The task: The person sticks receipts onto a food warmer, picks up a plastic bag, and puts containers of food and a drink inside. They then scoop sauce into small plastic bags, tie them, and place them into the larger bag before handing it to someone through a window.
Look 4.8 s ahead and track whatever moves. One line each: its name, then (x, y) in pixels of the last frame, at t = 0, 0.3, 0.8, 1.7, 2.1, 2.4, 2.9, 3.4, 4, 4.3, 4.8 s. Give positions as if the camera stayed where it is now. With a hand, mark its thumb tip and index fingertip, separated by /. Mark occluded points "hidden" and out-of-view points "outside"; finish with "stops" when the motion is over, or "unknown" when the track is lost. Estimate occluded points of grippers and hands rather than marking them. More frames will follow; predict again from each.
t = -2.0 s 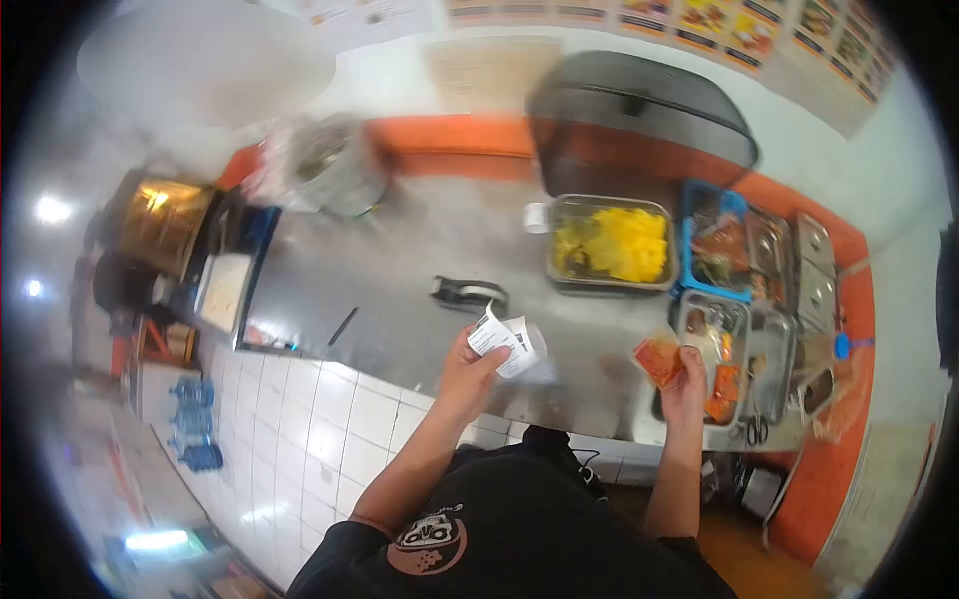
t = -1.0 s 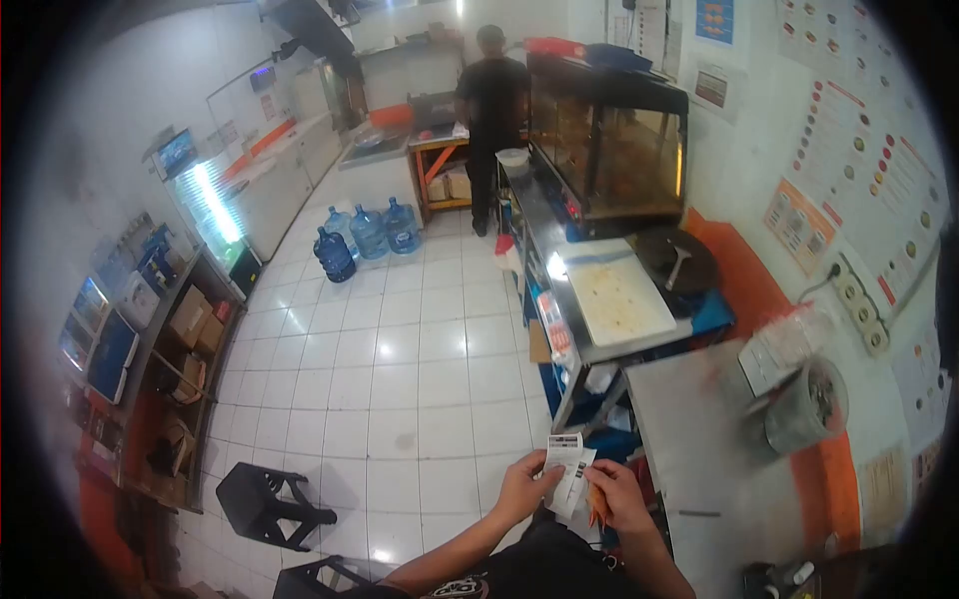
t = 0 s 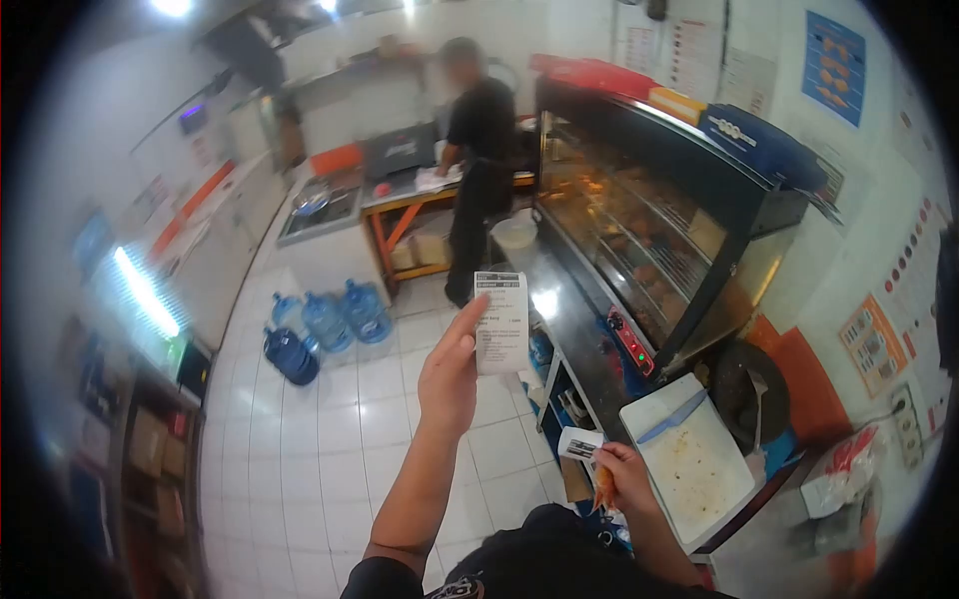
short white receipt: (502, 322) (564, 211) (663, 137) (677, 115) stops
long white receipt: (580, 445) (609, 371) (620, 291) (635, 303) (634, 214) (629, 134) (644, 99) (642, 116) stops
orange sauce packets: (604, 487) (618, 406) (612, 324) (608, 327) (628, 243) (628, 167) (624, 152) (619, 167) stops
left hand: (466, 338)/(481, 301) (536, 214)/(551, 198) (650, 141)/(664, 117) (662, 112)/(672, 94) (642, 106)/(652, 82) (634, 121)/(651, 119) (652, 82)/(659, 73) (648, 92)/(656, 90) (641, 91)/(652, 88) stops
right hand: (598, 452)/(595, 452) (621, 378)/(619, 379) (625, 302)/(624, 305) (631, 314)/(630, 316) (645, 220)/(646, 223) (638, 142)/(639, 146) (627, 124)/(629, 124) (626, 139)/(629, 138) stops

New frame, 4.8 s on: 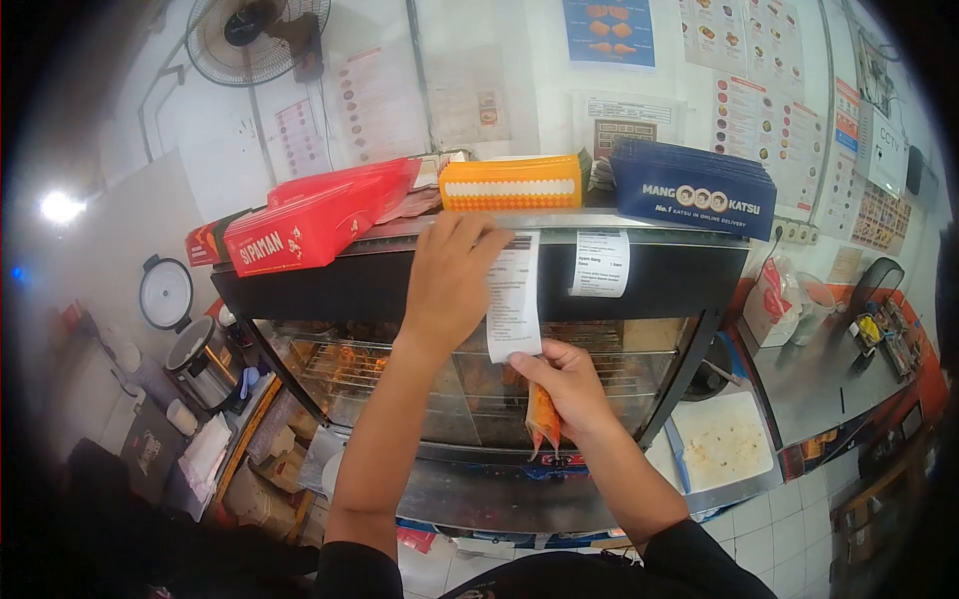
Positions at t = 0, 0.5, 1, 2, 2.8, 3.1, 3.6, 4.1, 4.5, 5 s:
orange sauce packets: (542, 418) (510, 460) (449, 532) (168, 488) hidden hidden hidden hidden hidden hidden
left hand: (481, 260)/(506, 237) (426, 315)/(451, 257) (440, 536)/(444, 531) (176, 495)/(185, 500) outside (543, 584)/(537, 582) (745, 527)/(741, 524) (848, 558)/(847, 553) (864, 523)/(860, 525) unknown
right hand: (516, 360)/(509, 348) (502, 421)/(501, 430) (455, 524)/(449, 512) (366, 557)/(374, 560) outside outside unknown

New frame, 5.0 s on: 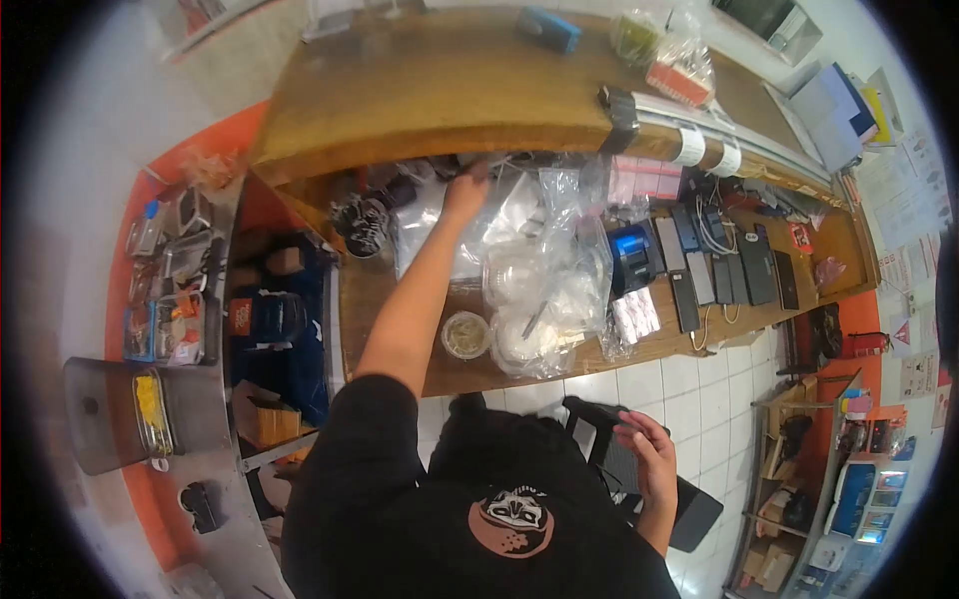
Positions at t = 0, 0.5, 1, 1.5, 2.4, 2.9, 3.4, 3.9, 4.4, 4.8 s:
left hand: (488, 178)/(486, 165) (512, 165)/(515, 155) (512, 120)/(501, 110) (500, 114)/(491, 109) (509, 128)/(500, 124) (475, 107)/(467, 102) (471, 126)/(462, 115) (437, 146)/(424, 127) (455, 273)/(466, 247) (448, 248)/(451, 243)
right hand: (633, 437)/(629, 415) (593, 417)/(586, 413) (586, 421)/(581, 418) (586, 416)/(581, 413) (579, 418)/(574, 414) (578, 421)/(574, 417) (577, 424)/(572, 421) (602, 419)/(596, 415) (599, 380)/(595, 374) (597, 392)/(594, 386)

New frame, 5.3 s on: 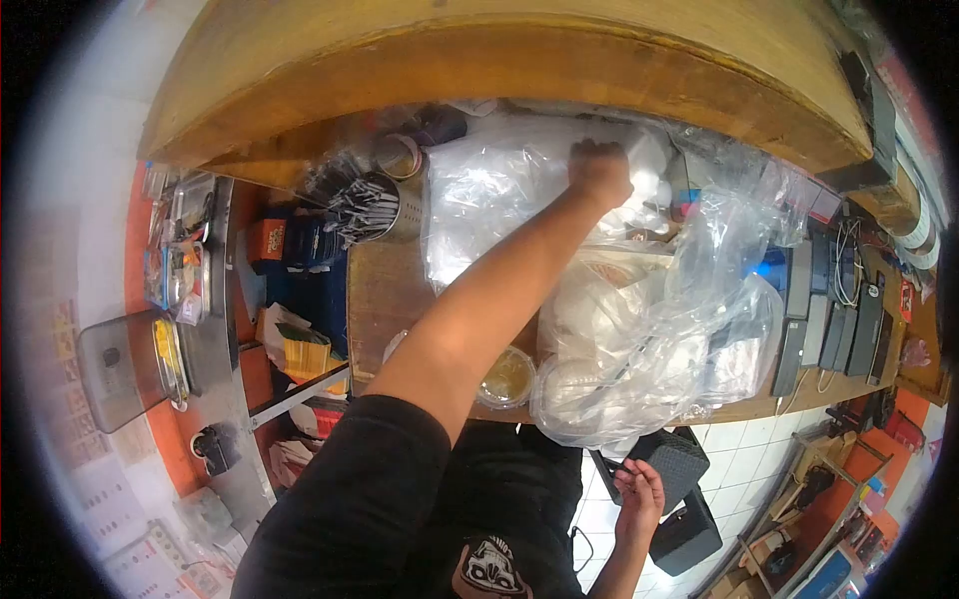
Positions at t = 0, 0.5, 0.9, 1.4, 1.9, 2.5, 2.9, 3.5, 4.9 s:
large clear plastic bag with food containers: (652, 341) (652, 341) (652, 341) (652, 341) (653, 335) (623, 347) (619, 351) (615, 342) (614, 339)
thin white strip: hidden hidden (304, 357) (232, 228) hidden hidden hidden hidden hidden
left hand: (626, 181)/(609, 152) (596, 161)/(597, 159) (298, 328)/(302, 337) (216, 163)/(215, 156) (687, 267)/(695, 258) (649, 35)/(643, 9) (631, 15)/outside (710, 119)/(720, 80) (640, 56)/(638, 40)
right hand: (641, 476)/(641, 463) (656, 479)/(655, 468) (663, 460)/(661, 448) (639, 454)/(637, 444) (659, 390)/(677, 345) (621, 374)/(628, 335) (624, 375)/(628, 337) (620, 374)/(625, 333) (621, 370)/(622, 332)

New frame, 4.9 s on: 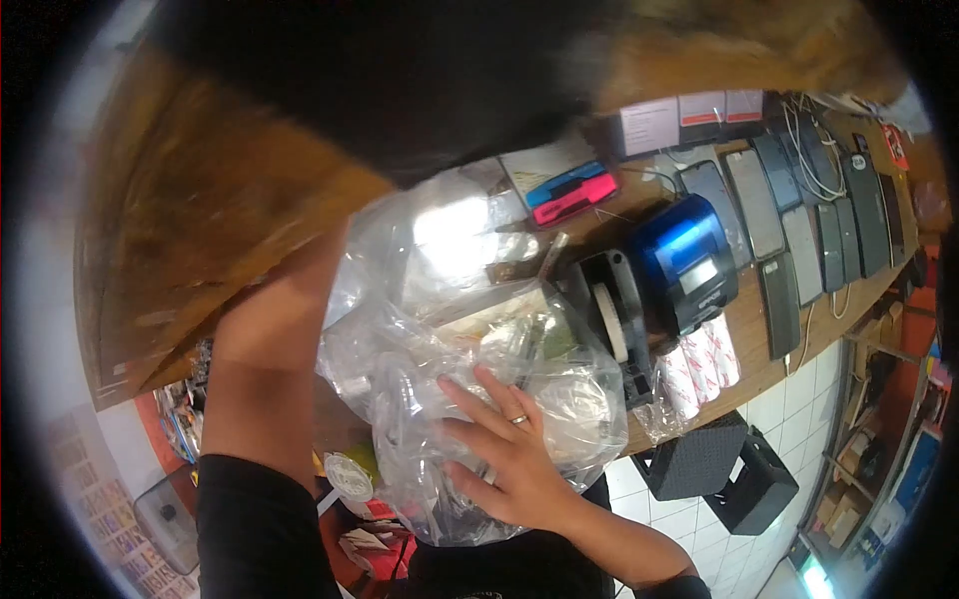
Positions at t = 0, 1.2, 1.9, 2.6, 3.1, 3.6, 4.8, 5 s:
large clear plastic bag with food containers: (487, 412) (525, 413) (567, 411) (536, 413) (501, 409) (481, 419) (453, 428) (448, 430)
left hand: (411, 71)/(407, 53) (482, 77)/(487, 56) (384, 123)/(391, 110) (309, 117)/(286, 85) (455, 44)/(438, 6) (308, 118)/(289, 91) (404, 113)/(386, 76) (380, 118)/(362, 84)
right hand: (457, 469)/(443, 431) (550, 502)/(528, 467) (630, 505)/(622, 469) (618, 508)/(608, 476) (569, 521)/(552, 493) (553, 534)/(537, 502) (509, 534)/(502, 495) (500, 536)/(499, 495)

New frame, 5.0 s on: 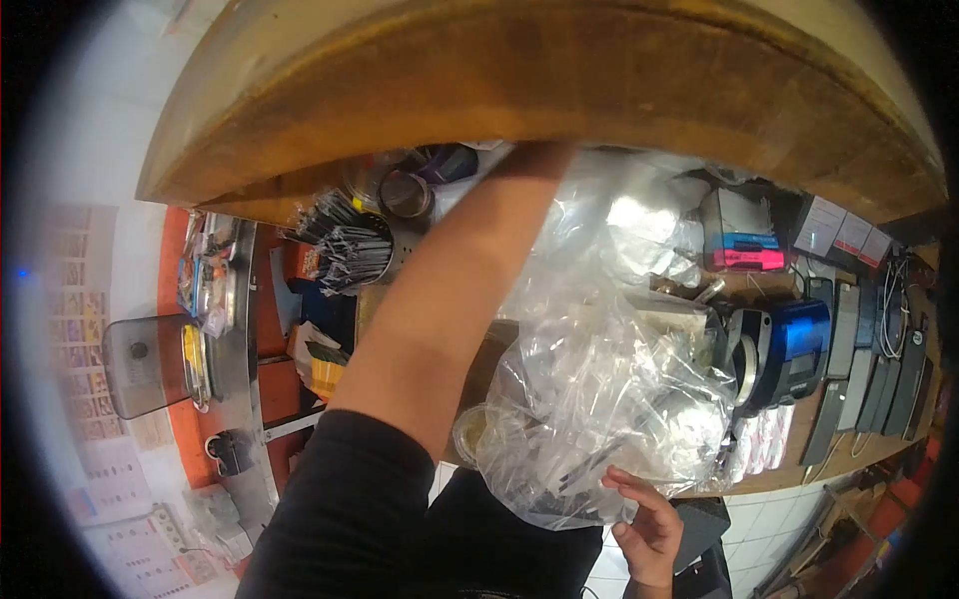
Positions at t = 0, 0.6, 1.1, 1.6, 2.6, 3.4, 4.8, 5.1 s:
large clear plastic bag with food containers: (602, 407) (605, 406) (611, 408) (635, 419) (627, 438) stops
small clear plastic bag: hidden hidden hidden (622, 163) outside outside outside outside
left hand: (653, 103)/(647, 64) (587, 67)/(578, 35) outside (578, 187)/(555, 170) outside outside outside outside/(739, 589)
right hand: (608, 529)/(619, 488) (611, 519)/(623, 481) (624, 518)/(633, 481) (662, 552)/(676, 517) outside (745, 593)/(750, 589) outside outside

